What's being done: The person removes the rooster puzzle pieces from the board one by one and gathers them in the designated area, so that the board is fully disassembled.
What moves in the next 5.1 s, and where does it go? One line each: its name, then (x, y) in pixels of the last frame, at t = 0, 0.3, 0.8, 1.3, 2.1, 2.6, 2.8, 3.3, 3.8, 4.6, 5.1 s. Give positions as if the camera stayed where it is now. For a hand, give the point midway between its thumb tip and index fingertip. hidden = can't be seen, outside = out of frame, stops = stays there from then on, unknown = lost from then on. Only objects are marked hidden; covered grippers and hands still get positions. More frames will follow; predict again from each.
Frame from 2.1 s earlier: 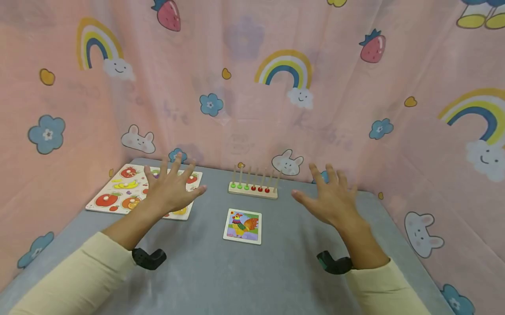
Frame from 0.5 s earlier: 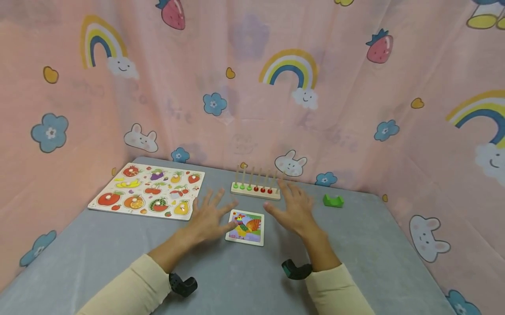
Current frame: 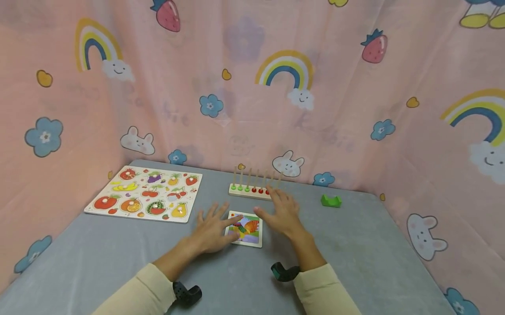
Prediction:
left hand: (248, 224) (248, 227) (248, 233) stops
right hand: (267, 196) (261, 197) (254, 199) (249, 202) (243, 215) (242, 219) (243, 219) (247, 217) (246, 215) (247, 213) (242, 214)

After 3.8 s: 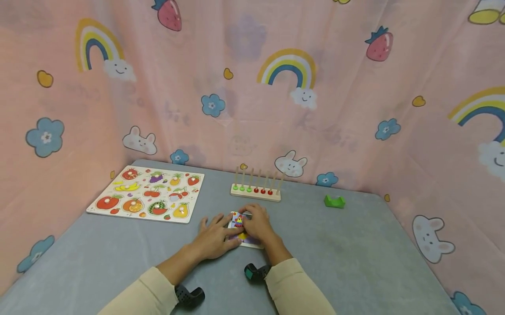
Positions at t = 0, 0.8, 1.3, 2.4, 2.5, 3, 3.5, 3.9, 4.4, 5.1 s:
jigsaw piece with rooster head: (238, 218) (238, 218) (236, 217) (242, 210) (246, 209) (259, 203) (279, 200) (288, 201) (291, 208) (290, 218)
right hand: (248, 216) (248, 214) (244, 214) (253, 207) (255, 206) (269, 202) (287, 198) (297, 200) (301, 207) (299, 216)

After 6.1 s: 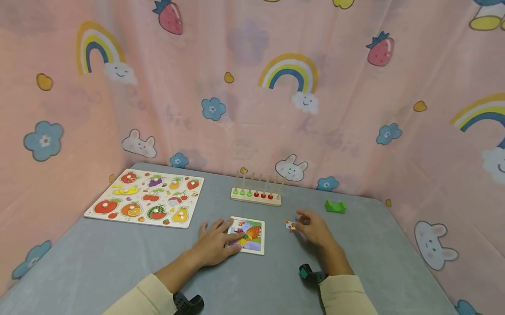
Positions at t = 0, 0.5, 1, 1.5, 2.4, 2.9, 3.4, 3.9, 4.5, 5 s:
right hand: (303, 217) (295, 204) (279, 197) (265, 201) (255, 217) (253, 224) stops

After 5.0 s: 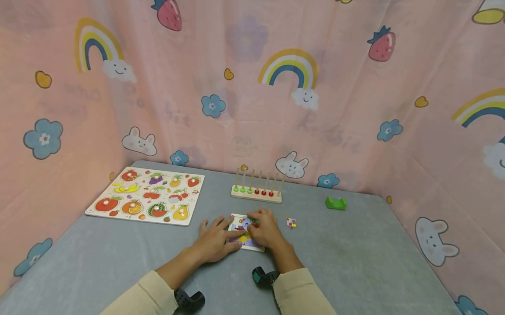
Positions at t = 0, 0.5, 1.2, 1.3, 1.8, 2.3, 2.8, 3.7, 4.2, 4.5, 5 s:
light blue jigsaw piece: (245, 221) (252, 214) (268, 204) (271, 203) (294, 200) (315, 201) (321, 208) (318, 220) (316, 224) stops
right hand: (255, 219) (260, 211) (278, 203) (281, 203) (304, 199) (325, 201) (330, 207) (327, 217) (325, 221) (325, 223) (327, 225)

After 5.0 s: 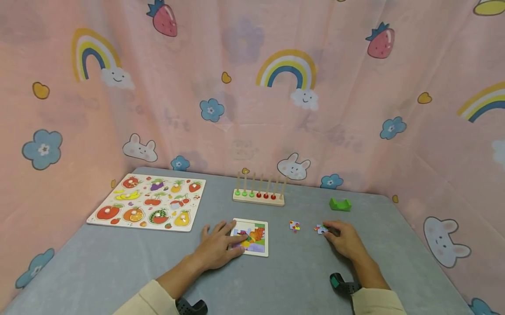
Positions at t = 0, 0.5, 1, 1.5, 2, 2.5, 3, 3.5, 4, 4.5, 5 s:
right hand: (330, 227) (332, 219) (321, 205) (304, 201) (286, 199) (273, 204) (269, 213) (266, 219) (266, 224) (265, 228) (265, 229)

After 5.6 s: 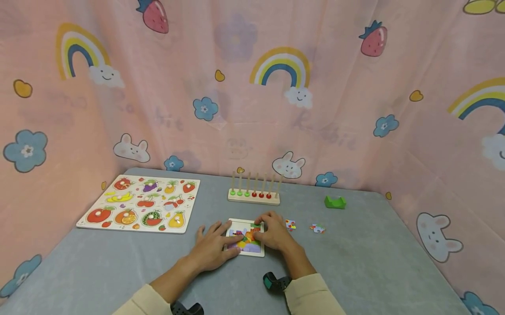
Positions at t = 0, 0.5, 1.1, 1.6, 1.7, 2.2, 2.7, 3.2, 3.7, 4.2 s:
green and orange jigsaw piece: (255, 227) (255, 228) (255, 227) (258, 218) (259, 217) (268, 213) (277, 208) (298, 205) (320, 209) (332, 212)
right hand: (261, 228) (262, 226) (263, 224) (267, 216) (269, 215) (278, 210) (287, 207) (307, 204) (328, 208) (339, 210)

